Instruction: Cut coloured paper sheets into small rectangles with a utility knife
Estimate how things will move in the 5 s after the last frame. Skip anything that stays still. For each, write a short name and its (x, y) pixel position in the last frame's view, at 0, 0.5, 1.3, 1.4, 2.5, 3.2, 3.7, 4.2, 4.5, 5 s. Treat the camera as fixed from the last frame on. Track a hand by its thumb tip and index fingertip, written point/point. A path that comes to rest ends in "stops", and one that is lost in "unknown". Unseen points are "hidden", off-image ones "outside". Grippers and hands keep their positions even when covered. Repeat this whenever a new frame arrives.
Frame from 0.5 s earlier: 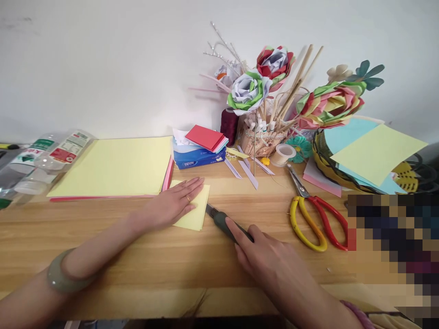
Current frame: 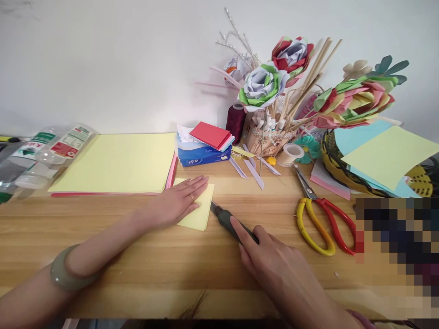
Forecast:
dark green utility knife: (236, 228) (238, 223) (243, 197) (245, 193) (259, 196) stops
small yellow paper sheets: (193, 207) (195, 207) (195, 205) (195, 204) (189, 202) (195, 204) (200, 200) (196, 203) (191, 209) (190, 225)
left hand: (199, 204)/(210, 184) (199, 204)/(210, 184) (200, 204)/(209, 184) (200, 204)/(209, 182) (187, 188)/(191, 171) (183, 203)/(184, 192) (191, 200)/(195, 188) (190, 204)/(197, 200) (186, 208)/(193, 207) (181, 220)/(191, 212)
right hand: (251, 243)/(234, 219) (251, 237)/(235, 214) (251, 211)/(242, 190) (255, 207)/(245, 186) (202, 202)/(196, 192) (208, 205)/(207, 194) (212, 204)/(211, 192) (211, 203)/(207, 196) (233, 209)/(229, 193) (219, 241)/(205, 234)

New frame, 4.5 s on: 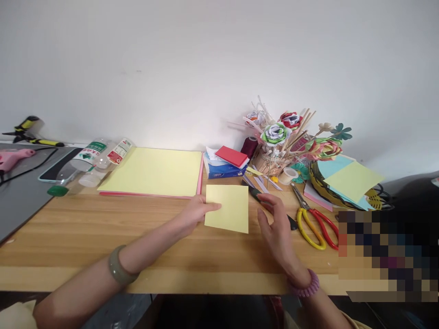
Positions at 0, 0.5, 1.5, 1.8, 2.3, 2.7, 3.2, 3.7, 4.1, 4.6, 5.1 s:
small yellow paper sheets: (227, 208) (226, 221) stops
left hand: (226, 207)/(226, 208) (220, 216)/(223, 212) (212, 221)/(208, 226) (211, 215)/(208, 225) (212, 216)/(212, 223) (214, 214)/(214, 221) (214, 217)/(218, 220) (214, 217)/(218, 221) (213, 218)/(217, 221) (214, 215)/(217, 220) (212, 216)/(214, 224)
right hand: (258, 209)/(255, 197) (250, 231)/(238, 227) (248, 227)/(246, 229) (248, 226)/(247, 222) (250, 224)/(244, 227) (249, 221)/(245, 229) (247, 225)/(243, 231) (246, 224)/(240, 232) (245, 221)/(241, 230) (245, 223)/(242, 231) (246, 225)/(246, 230)

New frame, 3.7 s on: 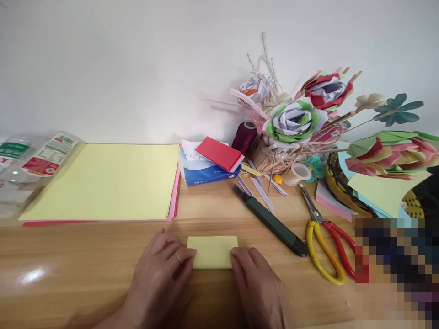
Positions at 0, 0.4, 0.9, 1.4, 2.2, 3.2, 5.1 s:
dark green utility knife: (271, 222) (271, 222) (271, 222) (271, 222) (271, 222) (271, 222) outside
left hand: (190, 252)/(196, 257) (189, 252)/(195, 256) (189, 249)/(194, 255) (187, 250)/(192, 259) (206, 274)/(219, 264) (164, 283)/(193, 275) unknown
right hand: (236, 256)/(229, 261) (235, 254)/(230, 259) (235, 253)/(231, 260) (237, 253)/(237, 259) (236, 295)/(222, 269) (254, 304)/(235, 267) outside

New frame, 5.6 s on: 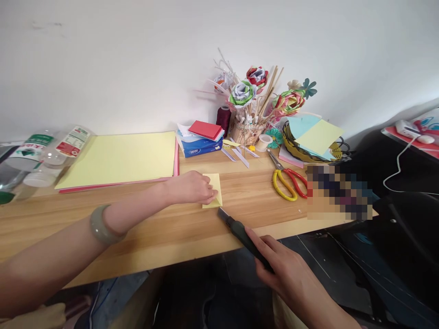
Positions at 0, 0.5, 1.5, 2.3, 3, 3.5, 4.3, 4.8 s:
dark green utility knife: (247, 240) (246, 240) (242, 232) (250, 234) (244, 229) (242, 221) (241, 214) (239, 209)
right hand: (264, 256)/(245, 228) (262, 256)/(245, 227) (255, 248)/(243, 226) (264, 251)/(250, 225) (259, 245)/(247, 224) (255, 235)/(244, 216) (257, 231)/(244, 214) (257, 229)/(243, 211)

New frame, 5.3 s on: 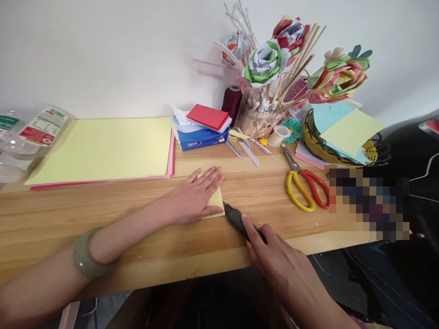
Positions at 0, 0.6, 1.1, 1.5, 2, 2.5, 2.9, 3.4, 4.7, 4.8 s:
dark green utility knife: (244, 228) (242, 215) (241, 215) (240, 211) (238, 201) (241, 168) (245, 169) stops
small yellow paper sheets: (214, 199) (214, 199) (214, 195) (214, 195) (213, 195) (213, 195) (210, 197) (203, 200) (189, 161) (191, 162)
left hand: (224, 210)/(224, 176) (224, 210)/(224, 176) (224, 210)/(215, 175) (223, 210)/(214, 174) (223, 209)/(214, 174) (222, 209)/(216, 175) (209, 218)/(208, 196) (189, 190)/(190, 202) (165, 172)/(183, 158) (165, 174)/(183, 157)
right hand: (259, 242)/(246, 216) (251, 225)/(243, 207) (251, 224)/(242, 205) (251, 223)/(241, 201) (247, 212)/(238, 191) (246, 179)/(242, 162) (245, 190)/(240, 173) (223, 221)/(217, 208) (213, 167)/(212, 174) (213, 165)/(212, 172)

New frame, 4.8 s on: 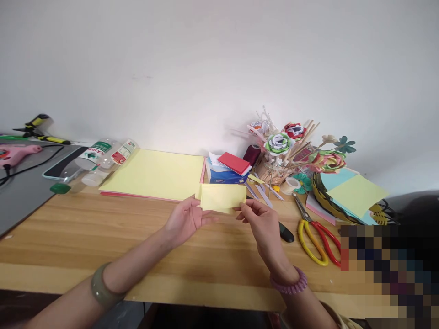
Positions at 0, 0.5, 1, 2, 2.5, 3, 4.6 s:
small yellow paper sheets: (222, 196) (219, 197) (220, 210) (220, 228) (223, 148) (225, 162) (225, 161)
left hand: (203, 201)/(216, 191) (212, 208)/(216, 190) (210, 213)/(214, 199) (221, 211)/(221, 218) (206, 154)/(214, 150) (223, 173)/(225, 164) (220, 182)/(225, 158)
right hand: (239, 202)/(236, 207) (235, 205)/(233, 203) (236, 215)/(231, 191) (228, 214)/(226, 223) (239, 162)/(233, 162) (232, 170)/(230, 163) (225, 159)/(227, 156)

